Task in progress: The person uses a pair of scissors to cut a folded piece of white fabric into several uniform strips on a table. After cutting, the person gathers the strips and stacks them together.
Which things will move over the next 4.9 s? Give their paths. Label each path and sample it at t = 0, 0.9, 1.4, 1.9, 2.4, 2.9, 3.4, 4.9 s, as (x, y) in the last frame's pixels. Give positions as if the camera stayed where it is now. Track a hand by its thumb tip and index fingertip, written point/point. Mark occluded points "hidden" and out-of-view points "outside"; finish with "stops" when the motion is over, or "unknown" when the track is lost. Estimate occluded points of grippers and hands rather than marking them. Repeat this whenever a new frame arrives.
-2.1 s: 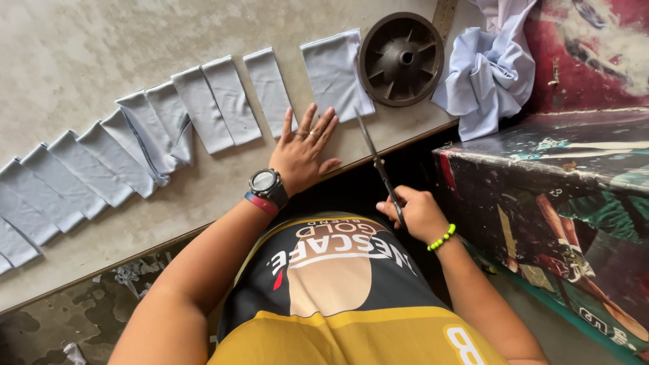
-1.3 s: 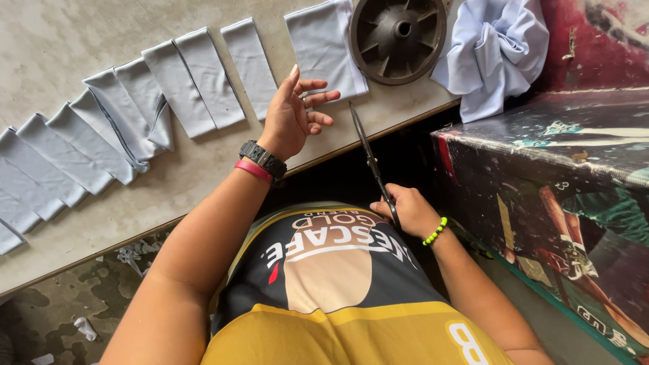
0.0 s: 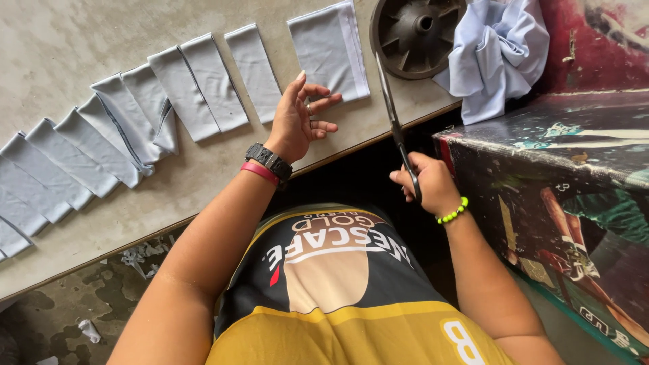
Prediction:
large black scissors: (396, 130) (362, 154) (356, 151) (352, 147) (354, 147) (354, 147) (355, 147) (345, 113)
left hand: (301, 74)/(324, 92) (299, 67)/(320, 96) (302, 69)/(318, 97) (316, 111)/(322, 107) (315, 112)/(322, 107) (315, 112)/(322, 107) (315, 113)/(322, 108) (319, 119)/(322, 114)
right hand: (394, 176)/(400, 181) (364, 200)/(372, 203) (355, 197)/(364, 200) (351, 191)/(357, 192) (354, 193)/(362, 196) (356, 193)/(362, 199) (358, 192)/(364, 200) (345, 163)/(355, 170)

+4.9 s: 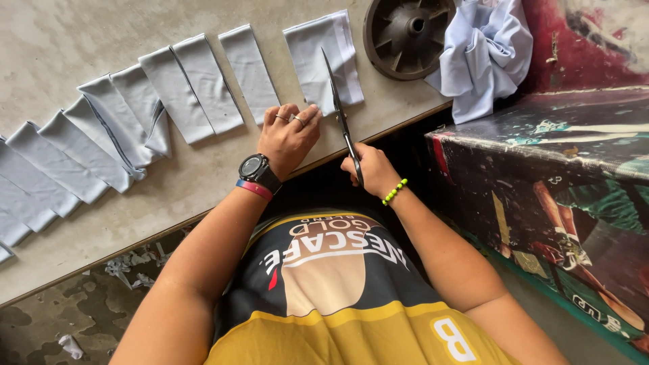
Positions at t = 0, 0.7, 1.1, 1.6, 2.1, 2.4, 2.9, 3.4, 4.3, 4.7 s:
large black scissors: (341, 115) (337, 100) (338, 97) (334, 85) (330, 77) (339, 71) (406, 71) (354, 87) (333, 59) (333, 59)
white fabric offcut with hem: (344, 59) (344, 59) (344, 59) (344, 59) (344, 59) (344, 59) (361, 94) (211, 272) hidden hidden
left hand: (316, 120)/(318, 116) (316, 120)/(317, 116) (315, 120)/(318, 115) (315, 120)/(318, 115) (315, 121)/(318, 116) (317, 121)/(320, 114) (354, 113)/(354, 109) (223, 283)/(223, 288) (180, 253)/(186, 251) (246, 165)/(247, 172)
right hand: (341, 164)/(352, 171) (341, 152)/(352, 159) (341, 148)/(351, 155) (339, 137)/(347, 144) (336, 130)/(345, 137) (345, 125)/(352, 134) (391, 126)/(399, 137) (357, 109)/(387, 101) (342, 32)/(349, 22) (299, 21)/(295, 9)

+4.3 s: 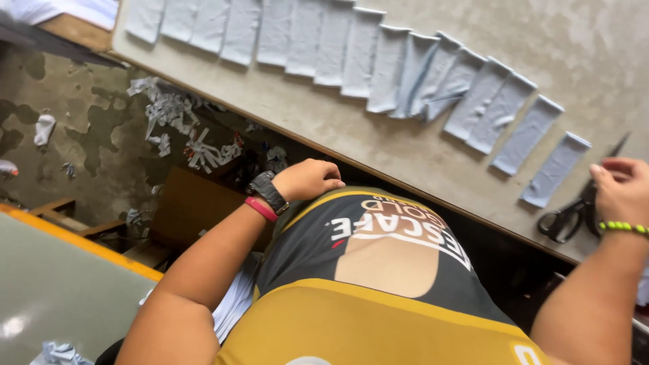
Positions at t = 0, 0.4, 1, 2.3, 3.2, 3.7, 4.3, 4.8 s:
folded white fabric strip: (556, 169) (556, 169) (544, 139) (538, 107) stops
folded white fabric strip: (454, 86) (454, 86) (454, 86) (452, 90) (449, 44) stops
folded white fabric strip: (414, 76) (414, 76) (414, 76) (414, 76) (410, 71) (382, 66) (372, 88) (372, 88)
folded white fabric strip: (360, 53) (360, 53) (360, 53) (360, 53) (360, 53) (360, 53) (337, 31) (315, 52)
folded white fabric strip: (304, 36) (304, 36) (304, 36) (304, 36) (304, 36) (304, 36) (304, 36) (295, 22)
left hand: (344, 184)/(338, 184) (474, 183)/(470, 188) (534, 171)/(529, 173) (442, 136)/(454, 115) (393, 112)/(403, 106) (372, 105)/(380, 97) (330, 76)/(336, 69) (281, 65)/(292, 56)
right hand: (595, 166)/(605, 165) (588, 136)/(592, 127) (559, 119)/(563, 116) (464, 68)/(480, 49) (415, 51)/(422, 35) (388, 43)/(390, 37) (351, 1)/(354, 1) outside

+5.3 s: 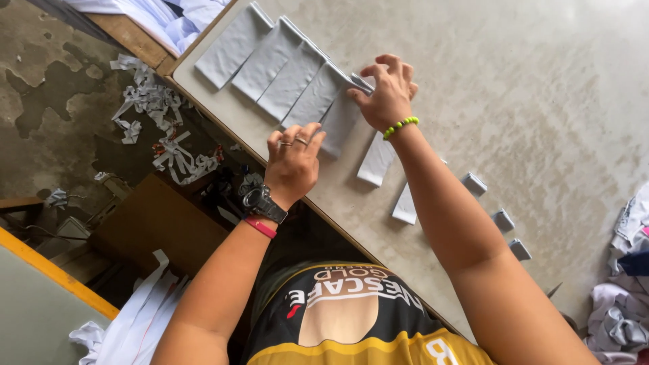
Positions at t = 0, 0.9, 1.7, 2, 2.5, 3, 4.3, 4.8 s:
folded white fabric strip: (342, 122) (283, 92) (283, 92) (283, 92) (283, 92) hidden hidden hidden
folded white fabric strip: (316, 98) (292, 86) hidden hidden hidden hidden hidden hidden
stack of white fabric strips: hidden hidden (231, 44) (239, 47) (290, 85) (344, 121) (417, 196) (467, 219)
left hand: (307, 151)/(323, 135) (256, 104)/(262, 92) (213, 65)/(194, 58) (227, 63)/(214, 60) (286, 102)/(263, 85) (346, 138)/(336, 141) (411, 218)/(398, 188) (477, 238)/(463, 214)
right hand: (350, 93)/(361, 79) (300, 63)/(316, 49) (248, 27)/(270, 10) (257, 30)/(267, 17) (307, 69)/(314, 60) (356, 102)/(361, 73) (419, 185)/(434, 162) (485, 212)/(490, 184)

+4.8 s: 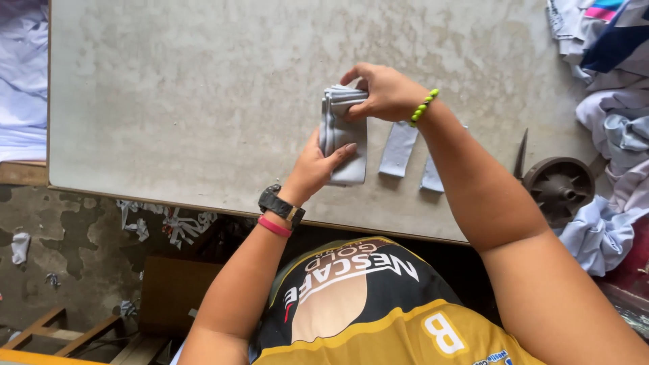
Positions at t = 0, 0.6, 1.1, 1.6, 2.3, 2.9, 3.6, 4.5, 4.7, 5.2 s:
large black scissors: (520, 164) (520, 164) (520, 164) (520, 164) (520, 164) (518, 188) (390, 113) outside outside outside
folded white fabric strip: (434, 172) (434, 172) (434, 172) (449, 166) hidden hidden hidden hidden hidden hidden
stack of white fabric strips: (345, 135) (381, 145) (402, 139) (453, 153) (460, 174) (323, 204) (51, 306) outside outside outside
left hand: (360, 147)/(347, 131) (394, 153)/(382, 119) (407, 162)/(384, 125) (464, 173)/(438, 145) (477, 173)/(462, 169) (297, 190)/(324, 178) (37, 327)/(55, 304) outside outside outside
right hand: (348, 118)/(345, 88) (387, 134)/(388, 114) (394, 133)/(410, 111) (452, 147)/(457, 116) (465, 167)/(470, 145) (498, 211)/(522, 208) (370, 120)/(388, 133) outside outside outside

